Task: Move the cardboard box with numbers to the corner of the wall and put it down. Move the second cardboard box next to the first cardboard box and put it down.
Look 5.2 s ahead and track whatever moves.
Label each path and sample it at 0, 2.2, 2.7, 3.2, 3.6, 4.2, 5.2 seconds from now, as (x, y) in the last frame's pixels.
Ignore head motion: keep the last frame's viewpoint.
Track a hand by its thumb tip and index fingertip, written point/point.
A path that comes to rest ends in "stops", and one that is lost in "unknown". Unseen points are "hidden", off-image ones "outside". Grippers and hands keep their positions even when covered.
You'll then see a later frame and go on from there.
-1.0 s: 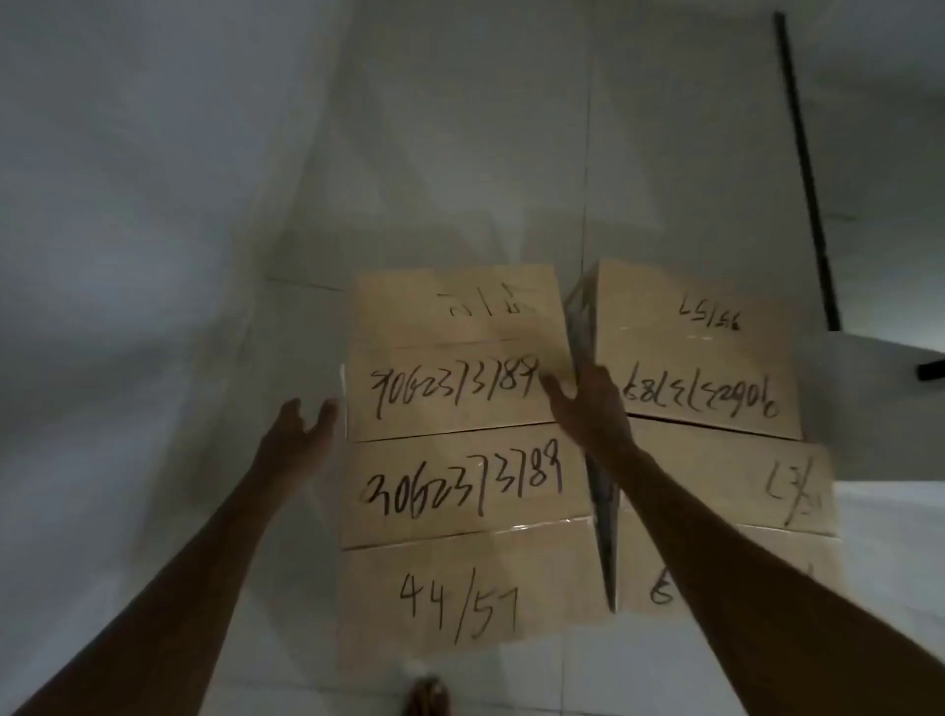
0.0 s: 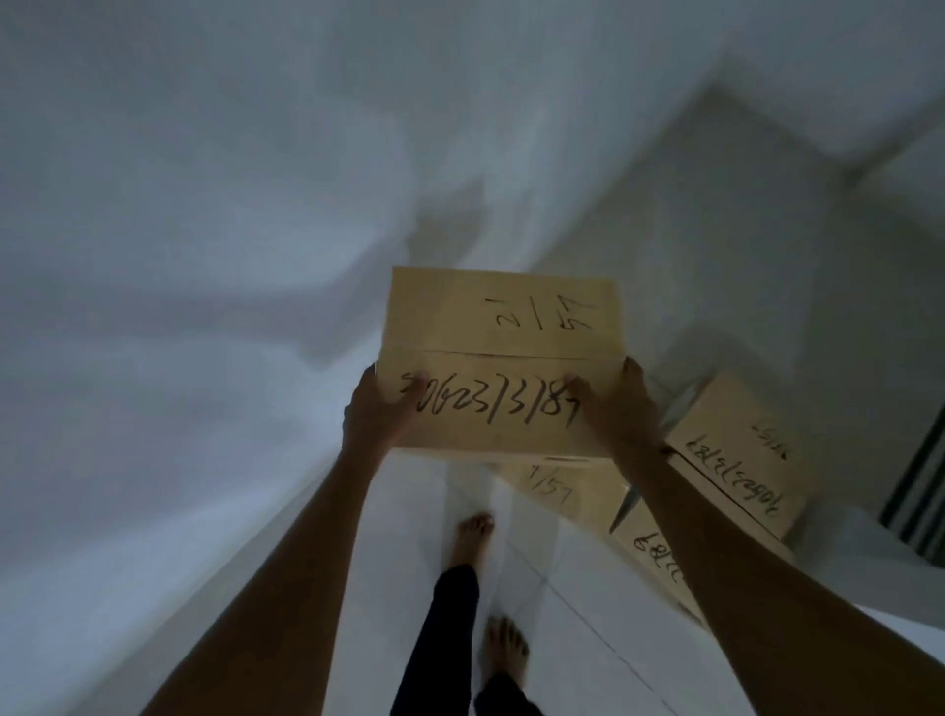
cardboard box marked 21/57: (502, 362) outside outside outside stops
cardboard box marked 44/57: (569, 487) (569, 487) (569, 487) (569, 487) (569, 487) (569, 487) (481, 460)
left hand: (427, 366)/(395, 365) outside outside outside (279, 654)/(264, 595) (514, 484)/(515, 447) (435, 476)/(420, 423)
right hand: (571, 369)/(611, 359) outside outside outside (386, 640)/(439, 594) (576, 488)/(614, 481) (505, 477)/(547, 449)

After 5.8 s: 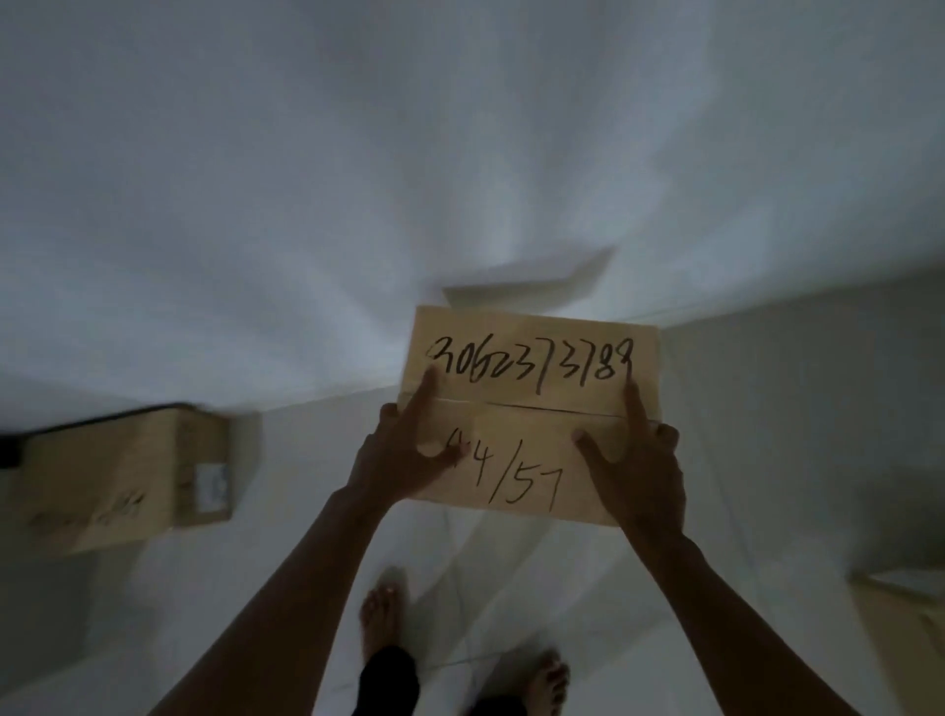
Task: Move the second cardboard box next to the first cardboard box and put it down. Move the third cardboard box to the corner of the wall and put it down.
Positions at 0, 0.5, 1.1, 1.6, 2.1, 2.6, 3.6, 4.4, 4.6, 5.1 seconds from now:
cardboard box marked 44/57: (529, 412) (225, 471) (145, 478) (103, 461) (85, 464) stops
cardboard box marked 15/57: (904, 635) (904, 635) (904, 635) (904, 635) (904, 635) (904, 635) (904, 635) outside (929, 535) (681, 436)
left hand: (465, 450)/(425, 362) (67, 545)/(9, 472) outside outside (77, 469)/(58, 429) (548, 527)/(545, 449) outside outside outside/(944, 462) (643, 423)/(604, 382)
right hand: (577, 430)/(636, 379) (189, 486)/(223, 423) (76, 505)/(98, 454) (43, 485)/(73, 437) (182, 429)/(223, 392) (702, 532)/(757, 513) outside outside outside (808, 463)/(840, 459)

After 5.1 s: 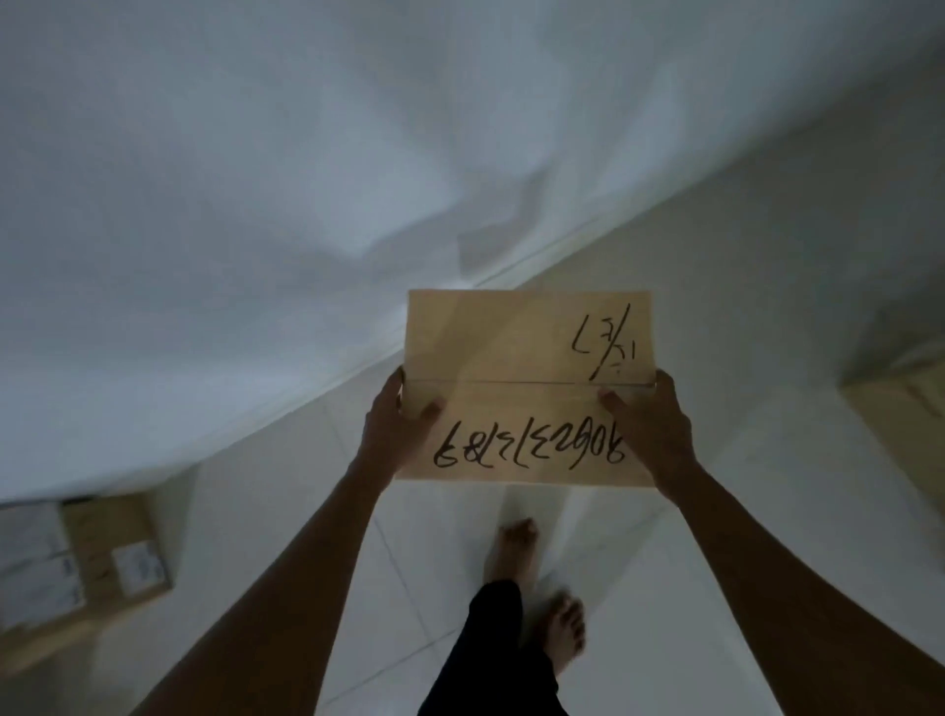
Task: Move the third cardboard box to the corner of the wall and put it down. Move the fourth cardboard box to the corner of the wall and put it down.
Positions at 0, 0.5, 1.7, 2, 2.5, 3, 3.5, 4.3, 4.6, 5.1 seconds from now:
cardboard box marked 15/57: (529, 385) (267, 504) (169, 516) stops
cardboard box marked 35/57: (904, 413) (904, 413) (904, 413) (904, 413) (904, 413) (904, 413) outside (797, 306) (672, 297) (359, 404)
left hand: (445, 396)/(413, 364) (178, 554)/(155, 534) (154, 550)/(134, 518) (284, 502)/(282, 447) (853, 445)/(844, 366) outside outside (847, 310)/(793, 260) (720, 305)/(608, 260) (192, 567)/(117, 524)
right hand: (604, 387)/(645, 370) (289, 502)/(325, 463) (223, 488)/(263, 448) (398, 461)/(440, 425) outside outside outside outside (875, 312)/(919, 291) (362, 473)/(420, 411)

